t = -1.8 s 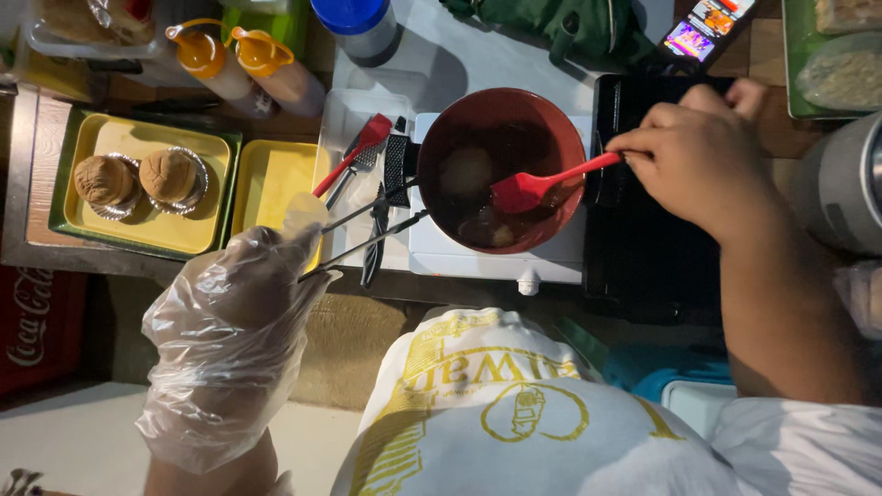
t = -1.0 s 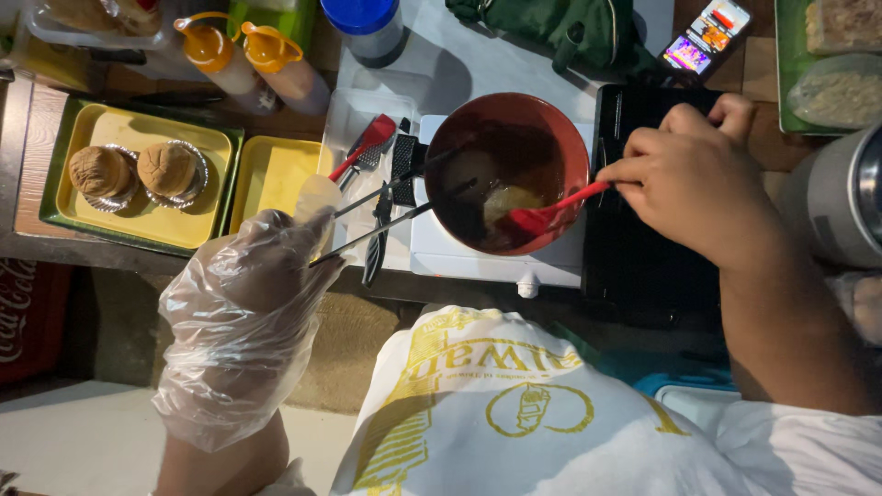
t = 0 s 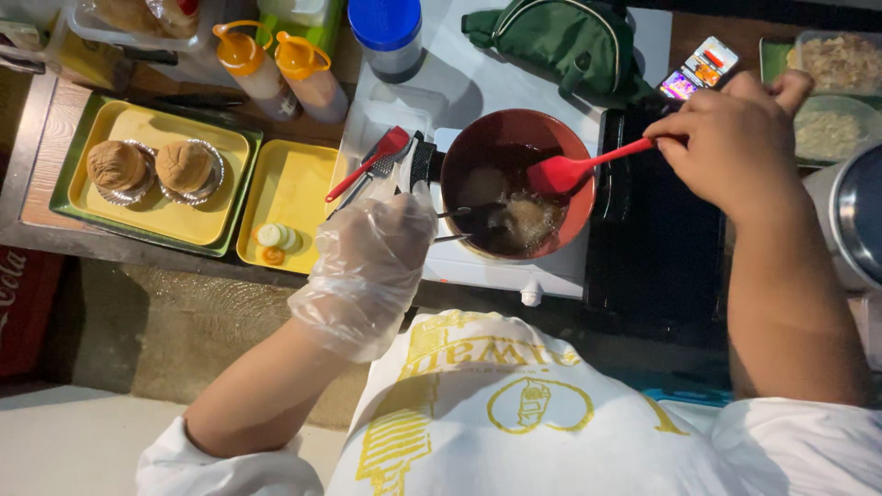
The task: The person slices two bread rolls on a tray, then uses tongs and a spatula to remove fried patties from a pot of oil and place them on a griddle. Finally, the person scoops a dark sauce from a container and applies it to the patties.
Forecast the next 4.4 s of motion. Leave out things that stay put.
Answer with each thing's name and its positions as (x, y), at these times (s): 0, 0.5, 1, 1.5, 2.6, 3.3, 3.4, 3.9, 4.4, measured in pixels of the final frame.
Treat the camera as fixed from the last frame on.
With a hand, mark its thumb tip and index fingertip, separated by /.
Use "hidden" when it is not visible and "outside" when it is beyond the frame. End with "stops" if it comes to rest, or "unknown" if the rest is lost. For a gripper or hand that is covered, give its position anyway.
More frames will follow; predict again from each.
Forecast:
red silicone spatula: (593, 163) (585, 149) (591, 171) (587, 167) (603, 226) (569, 233) (569, 235) (575, 237) (574, 264)
metal tongs with black tips: (434, 227) (438, 220) (437, 212) (422, 209) (420, 214) (433, 215) stops
round fried patty: (481, 187) (481, 187) (481, 187) (481, 187) (481, 187) (497, 177) (498, 179) (501, 201) (501, 201)
round fried patty: (529, 218) (529, 218) (532, 217) (528, 213) (523, 237) stops
left hand: (428, 206)/(414, 231) (403, 223)/(412, 212) (405, 213)/(421, 185) (398, 230)/(393, 202) (398, 233)/(401, 190) (412, 207)/(412, 189) (406, 210)/(404, 199) (395, 220)/(397, 219) (395, 218)/(396, 215)
right hand: (664, 139)/(667, 145) (641, 113)/(646, 115) (639, 143)/(635, 135) (653, 146)/(653, 140) (643, 239)/(650, 213) (578, 249)/(576, 247) (579, 249)/(577, 247) (592, 257)/(587, 249) (588, 267)/(590, 273)

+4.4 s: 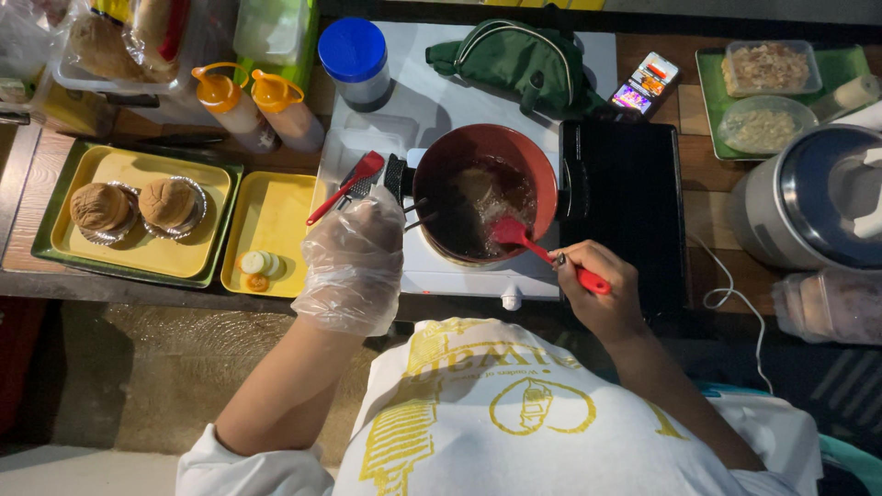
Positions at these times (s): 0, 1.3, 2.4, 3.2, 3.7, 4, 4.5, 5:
red silicone spatula: (549, 256) (547, 269) (544, 255) (530, 254) (531, 257) (540, 248) (539, 267) (541, 268)
metal tongs with black tips: (409, 218) (439, 232) (421, 229) (422, 226) (431, 225) stops
left hand: (379, 223)/(380, 220) (405, 271)/(404, 259) (393, 255)/(398, 252) (393, 235)/(391, 239) (405, 243)/(407, 245) (404, 238)/(405, 246) stops
right hand: (561, 257)/(563, 263) (557, 292)/(557, 279) (549, 284)/(550, 270) (532, 286)/(530, 269) (531, 285)/(531, 272) (542, 283)/(541, 265) (536, 299)/(538, 283) (540, 293)/(542, 277)

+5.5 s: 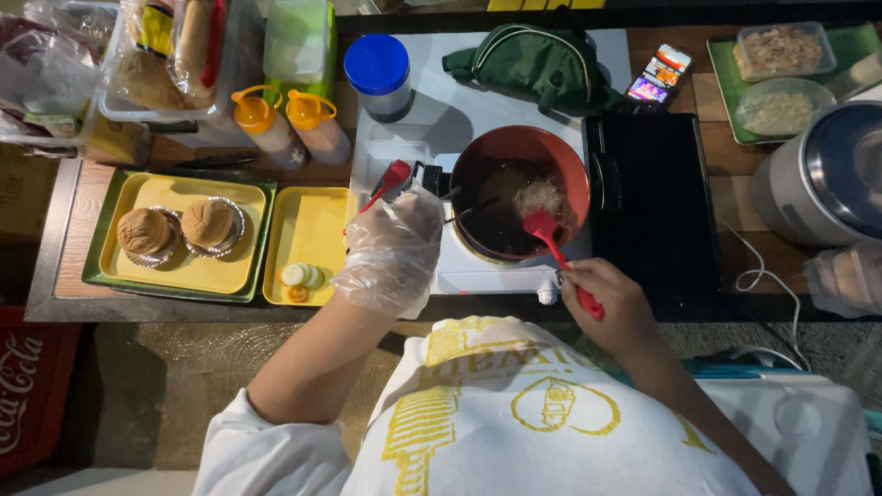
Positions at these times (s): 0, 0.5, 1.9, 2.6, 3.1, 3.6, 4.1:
red silicone spatula: (561, 262) (563, 258) (552, 167) (607, 184) (792, 216) (738, 250) (710, 247)
metal tongs with black tips: (449, 209) (450, 212) (423, 216) (463, 211) (661, 183) (635, 218) (614, 152)
round fried patty: (502, 186) (502, 186) (482, 190) (513, 176) (696, 169) (668, 194) (668, 194)
left hand: (412, 233)/(411, 223) (420, 235)/(416, 227) (384, 240)/(387, 232) (432, 233)/(431, 210) (625, 189)/(620, 191) (586, 244)/(599, 211) (595, 185)/(590, 134)
right hand: (564, 284)/(564, 269) (568, 283)/(568, 267) (592, 141)/(595, 136) (667, 183)/(671, 177) (871, 239)/(881, 241) (767, 280)/(774, 279) (765, 275)/(777, 277)

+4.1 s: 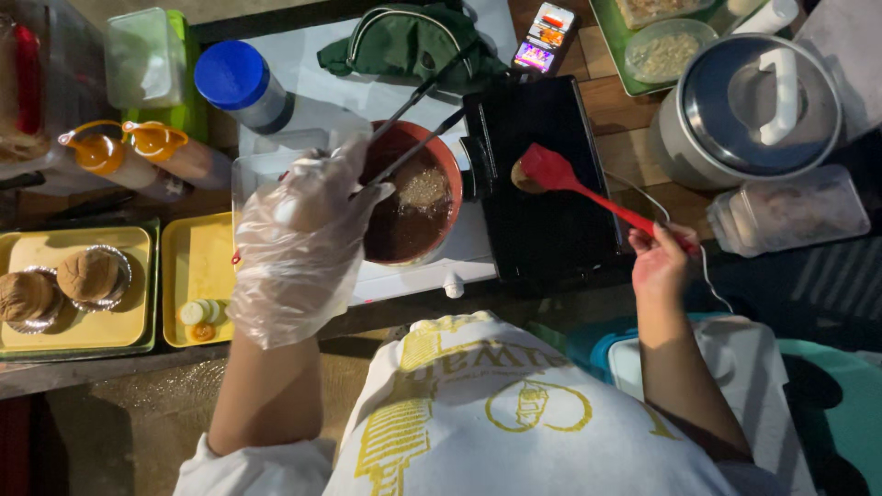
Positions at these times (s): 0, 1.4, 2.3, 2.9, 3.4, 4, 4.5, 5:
red silicone spatula: (606, 204) (592, 172) (581, 181) (456, 120) (475, 151) (465, 174) (441, 200) (474, 192)
metal tongs with black tips: (393, 145) (338, 225) (288, 250) (321, 225) (315, 231) (311, 239) (283, 228) (273, 196)
round fried patty: (422, 189) (422, 189) (422, 189) (422, 189) (411, 196) (383, 219) (364, 213) (375, 161)
left hand: (382, 184)/(361, 131) (288, 271)/(285, 244) (278, 295)/(262, 263) (284, 252)/(294, 247) (280, 243)/(289, 244) (273, 250)/(280, 245) (235, 244)/(246, 242) (220, 200)/(209, 208)
right hand: (659, 223)/(671, 223) (622, 217)/(626, 195) (597, 219)/(600, 195) (484, 112)/(480, 110) (513, 135)/(511, 124) (502, 160)/(507, 148) (477, 198)/(479, 186) (513, 218)/(524, 204)

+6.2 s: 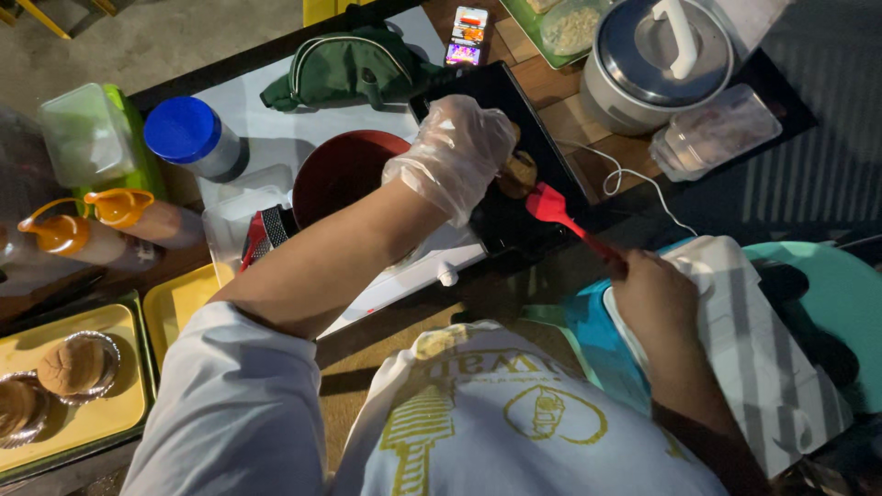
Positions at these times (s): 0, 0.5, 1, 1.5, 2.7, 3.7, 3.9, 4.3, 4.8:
red silicone spatula: (579, 231) (581, 143) (559, 148) (577, 131) (585, 157) (546, 107) (538, 114) (561, 152) (575, 177)
metal tongs with black tips: (503, 149) (460, 130) (467, 123) (459, 106) (484, 146) (401, 118) (350, 123) (402, 173) (484, 161)
round fried patty: (518, 175) (518, 175) (518, 175) (518, 175) (505, 149) (509, 155) stops
round fried patty: (510, 135) (500, 136) (501, 127) (496, 113) (493, 120) stops
left hand: (465, 168)/(478, 128) (424, 177)/(429, 134) (440, 117)/(444, 108) (425, 126)/(425, 92) (448, 187)/(449, 163) (396, 177)/(367, 135) (335, 219)/(296, 187) (405, 222)/(376, 194) (461, 208)/(453, 186)
right hand: (611, 260)/(620, 260) (615, 170)/(620, 155) (591, 172)/(592, 156) (617, 151)/(618, 137) (623, 184)/(625, 165) (587, 127)/(580, 113) (588, 128)/(578, 111) (617, 168)/(607, 149) (616, 200)/(612, 187)

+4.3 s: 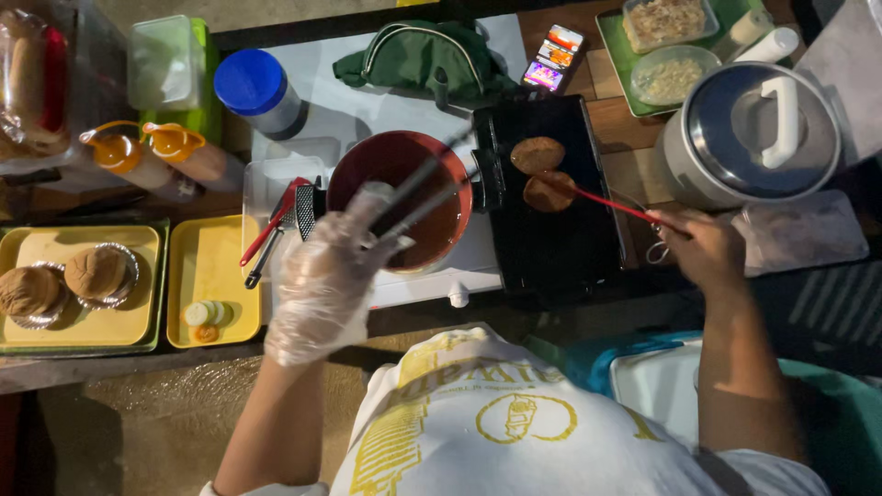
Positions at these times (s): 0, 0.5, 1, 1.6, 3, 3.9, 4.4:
red silicone spatula: (606, 203) (615, 230) (624, 235) (640, 229) (556, 236) (465, 225) (326, 242)
metal tongs with black tips: (420, 190) (511, 198) (517, 197) (511, 204) (466, 213) (304, 258) (266, 237)
round fried patty: (549, 192) (557, 192) (586, 190) (582, 191) (545, 194) stops
left hand: (410, 239)/(389, 203) (473, 239)/(473, 213) (470, 219)/(477, 185) (475, 233)/(481, 202) (428, 234)/(432, 197) (319, 311)/(305, 298) (273, 294)/(282, 282)
right hand: (660, 237)/(656, 214) (651, 268)/(652, 252) (667, 291)/(668, 275) (662, 281)/(666, 260) (590, 281)/(590, 261) (501, 294)/(496, 262) (331, 291)/(334, 262)

